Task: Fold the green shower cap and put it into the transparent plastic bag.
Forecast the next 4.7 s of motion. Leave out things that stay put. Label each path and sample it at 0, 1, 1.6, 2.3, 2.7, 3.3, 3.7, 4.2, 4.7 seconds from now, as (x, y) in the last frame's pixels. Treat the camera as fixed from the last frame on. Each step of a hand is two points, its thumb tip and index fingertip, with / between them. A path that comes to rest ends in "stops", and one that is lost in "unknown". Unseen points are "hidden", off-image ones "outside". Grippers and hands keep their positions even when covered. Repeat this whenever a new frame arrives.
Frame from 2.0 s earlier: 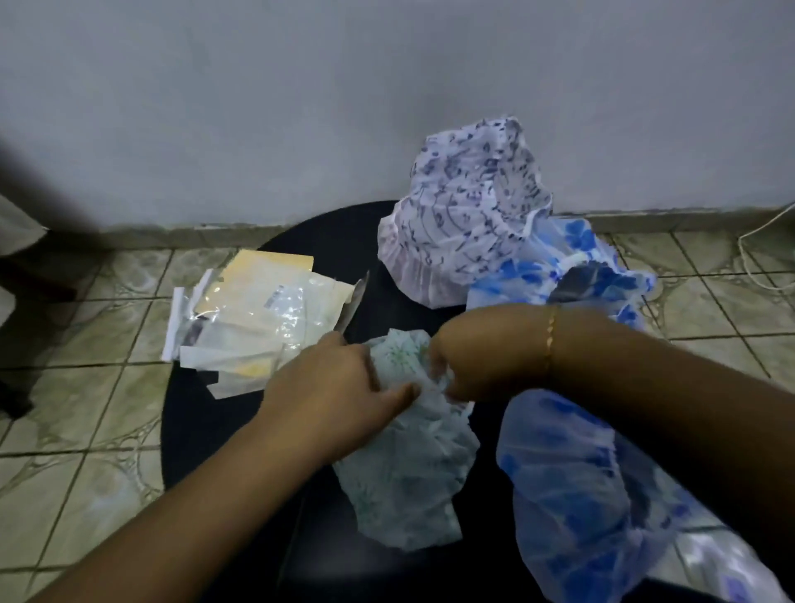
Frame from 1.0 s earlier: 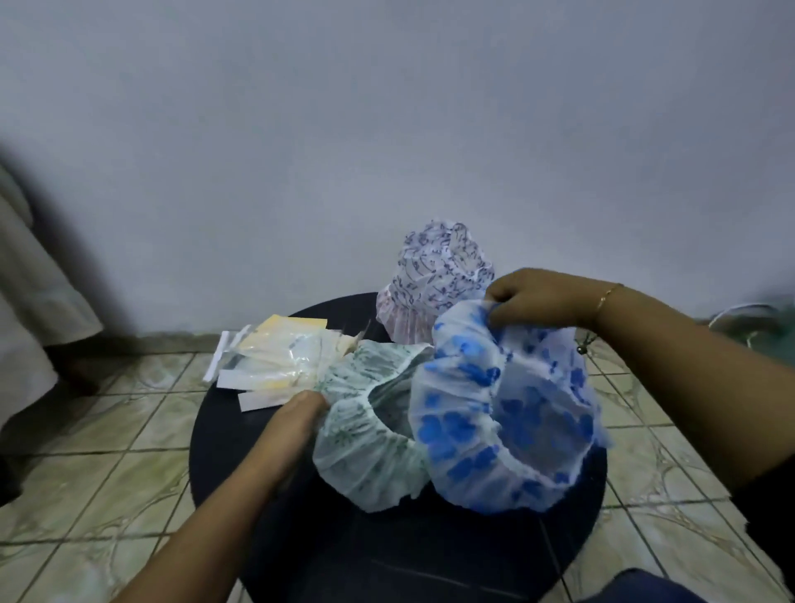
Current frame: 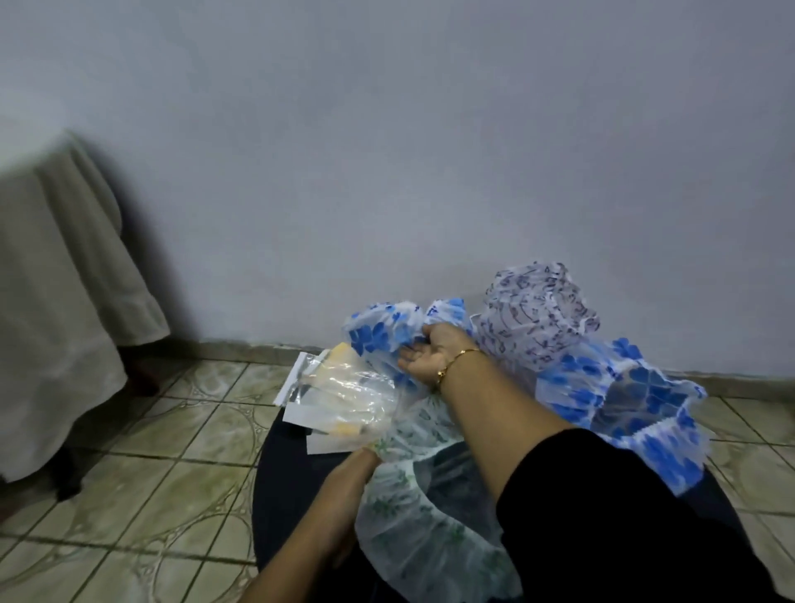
green patterned shower cap: (432, 504) (477, 514) (501, 545) (498, 544) (527, 573) (517, 562) (509, 535) (504, 554) outside
left hand: (380, 454)/(397, 457) (418, 493)/(437, 512) (445, 512)/(463, 506) (371, 512)/(361, 523) (400, 551)/(422, 507) (396, 476)/(388, 523) (405, 491)/(395, 522) (404, 568)/(415, 484) (431, 526)/(387, 552)
right hand: (415, 330)/(398, 324) (545, 518)/(513, 513) (555, 551)/(555, 568) (635, 539)/(636, 531) (678, 549)/(664, 595) (636, 541)/(619, 574) (631, 552)/(639, 588) (648, 528)/(609, 507) (592, 556)/(602, 602)

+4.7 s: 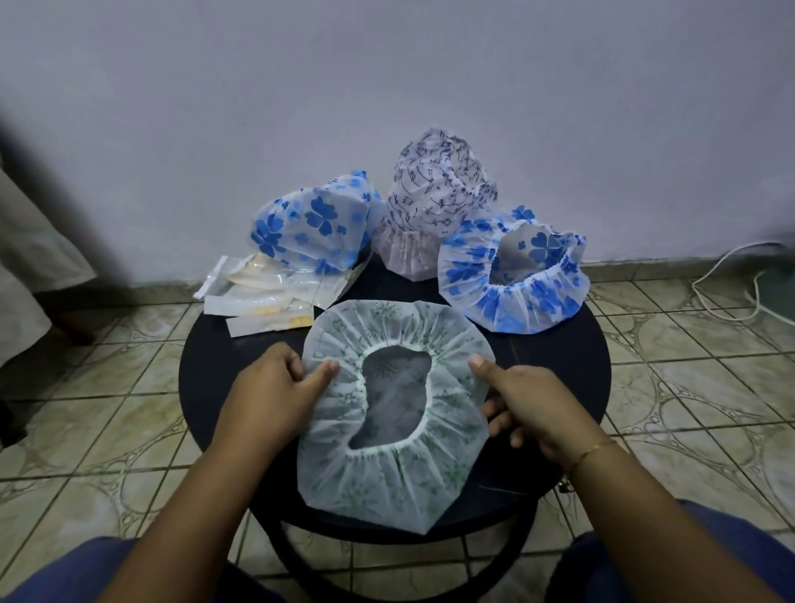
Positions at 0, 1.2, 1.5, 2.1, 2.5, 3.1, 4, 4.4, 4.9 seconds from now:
green patterned shower cap: (395, 410) (399, 378) (401, 385) (396, 397) (405, 440) (400, 431) (400, 405) (391, 395) (397, 387)
left hand: (334, 356)/(295, 380) (310, 410)/(291, 377) (314, 366)/(281, 405) (310, 327)/(306, 351) (340, 335)/(317, 372) (302, 360)/(297, 343) (304, 404)/(312, 391) (287, 435)/(294, 389) (333, 429)/(308, 438)
right hand: (470, 358)/(481, 395) (499, 376)/(501, 363) (498, 355)/(519, 340) (488, 360)/(482, 346) (482, 335)/(499, 367) (487, 337)/(527, 379) (489, 414)/(513, 386) (491, 387)/(523, 373) (498, 392)/(522, 376)

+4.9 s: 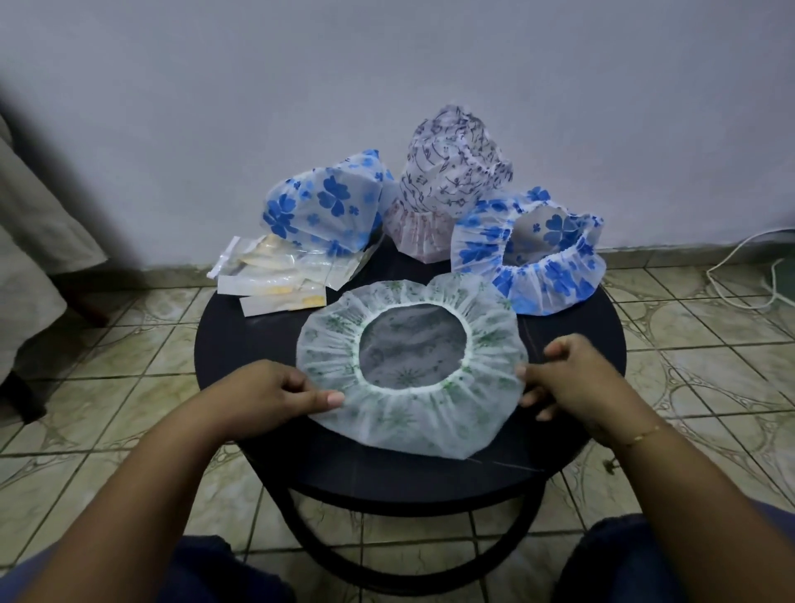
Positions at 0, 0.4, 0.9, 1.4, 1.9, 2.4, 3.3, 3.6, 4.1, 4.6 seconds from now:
green patterned shower cap: (411, 364) (421, 361) (424, 379) (430, 389) (434, 374) (436, 375) (437, 349) (432, 352) (425, 340) (432, 335)
left hand: (350, 403)/(323, 413) (375, 433)/(360, 339) (360, 386)/(352, 357) (351, 350)/(363, 374) (359, 379)/(356, 332) (361, 445)/(367, 364) (362, 352)/(355, 362) (352, 347)/(347, 355) (416, 359)/(420, 346) (424, 365)/(432, 312)
right hand: (511, 371)/(536, 356) (455, 420)/(499, 339) (496, 376)/(505, 324) (499, 345)/(507, 323) (500, 376)/(507, 337) (564, 388)/(517, 363) (526, 330)/(548, 368) (515, 329)/(537, 350) (506, 329)/(529, 345) (456, 333)/(453, 311)

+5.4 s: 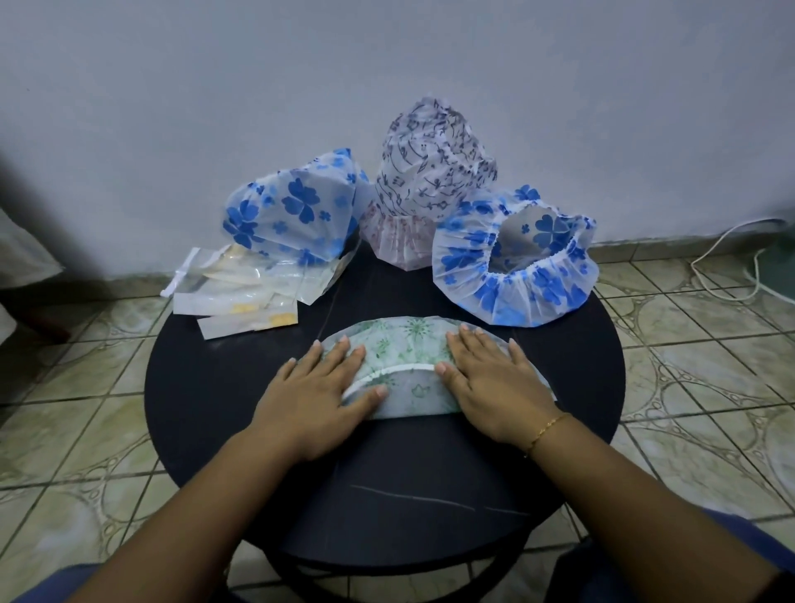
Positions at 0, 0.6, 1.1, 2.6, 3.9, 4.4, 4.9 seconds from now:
green patterned shower cap: (407, 366) (358, 405) (375, 376) (366, 370) (364, 358) (374, 361) (377, 359)
left hand: (380, 383)/(365, 335) (340, 429)/(343, 393) (372, 396)/(363, 334) (409, 469)/(391, 454) (403, 428)/(397, 419) (391, 405)/(387, 403) (396, 396)/(374, 390)
right hand: (439, 362)/(445, 325) (375, 342)/(382, 319) (372, 364)/(383, 326) (423, 447)/(424, 459) (415, 441)/(415, 418) (419, 395)/(443, 428) (421, 400)/(424, 376)

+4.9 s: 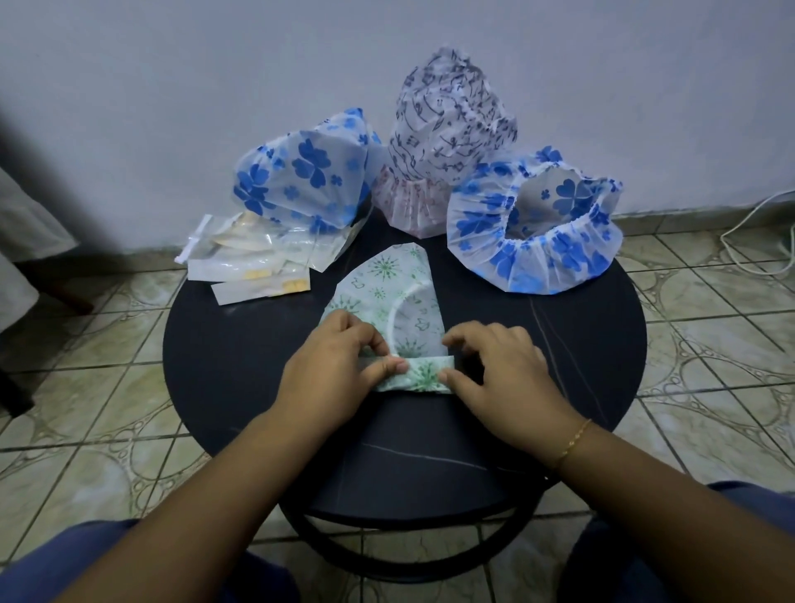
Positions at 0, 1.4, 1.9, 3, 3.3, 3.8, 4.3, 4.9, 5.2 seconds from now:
green patterned shower cap: (390, 323) (394, 331) (391, 320) (397, 321) (396, 321) (401, 334) (399, 332) (383, 335) (360, 333)
left hand: (409, 360)/(387, 354) (379, 362)/(380, 341) (388, 368)/(377, 354) (400, 346)/(387, 338) (393, 351)/(384, 326) (389, 341)/(386, 332) (404, 349)/(389, 315) (405, 359)/(398, 321) (406, 366)/(405, 297)
right hand: (434, 364)/(437, 340) (434, 346)/(433, 338) (429, 362)/(420, 342) (418, 336)/(413, 328) (424, 343)/(412, 324) (421, 333)/(427, 325) (418, 348)/(412, 316) (424, 300)/(425, 282) (381, 346)/(381, 292)

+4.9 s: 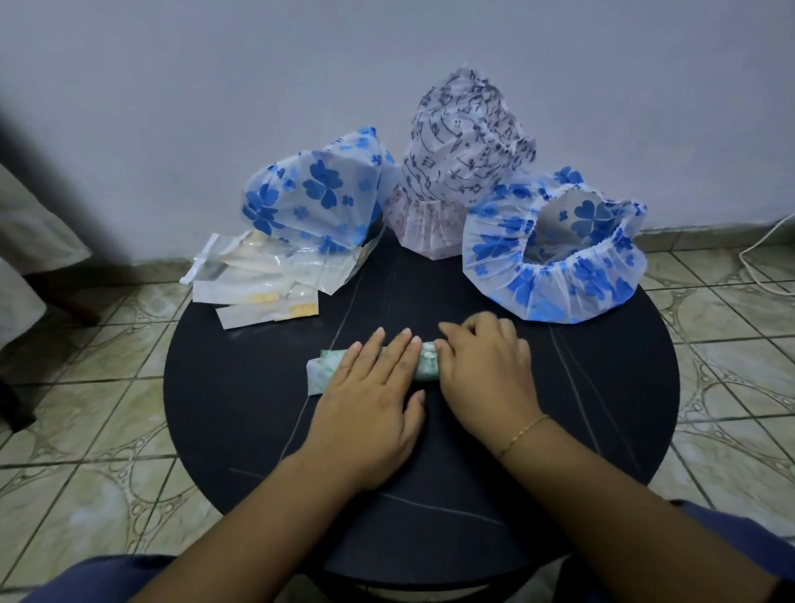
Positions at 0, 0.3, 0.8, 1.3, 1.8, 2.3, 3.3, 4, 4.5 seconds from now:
green patterned shower cap: (395, 366) (372, 368) (385, 370) (385, 374) (395, 368) (396, 373) (330, 305) stops
transparent plastic bag: (229, 259) (229, 259) (229, 259) (229, 259) (229, 259) (229, 259) (229, 259) (231, 258) (199, 208)
left hand: (418, 393)/(411, 350) (421, 406)/(421, 329) (378, 417)/(359, 339) (373, 379)/(352, 307) (397, 401)/(392, 333) (370, 370)/(331, 339) (240, 291)/(210, 240) (173, 260)/(178, 262) (148, 220)/(155, 213)
right hand: (439, 330)/(440, 309) (395, 384)/(393, 321) (410, 387)/(400, 330) (408, 378)/(400, 337) (385, 384)/(380, 336) (402, 379)/(401, 359) (333, 319)/(339, 299) stops

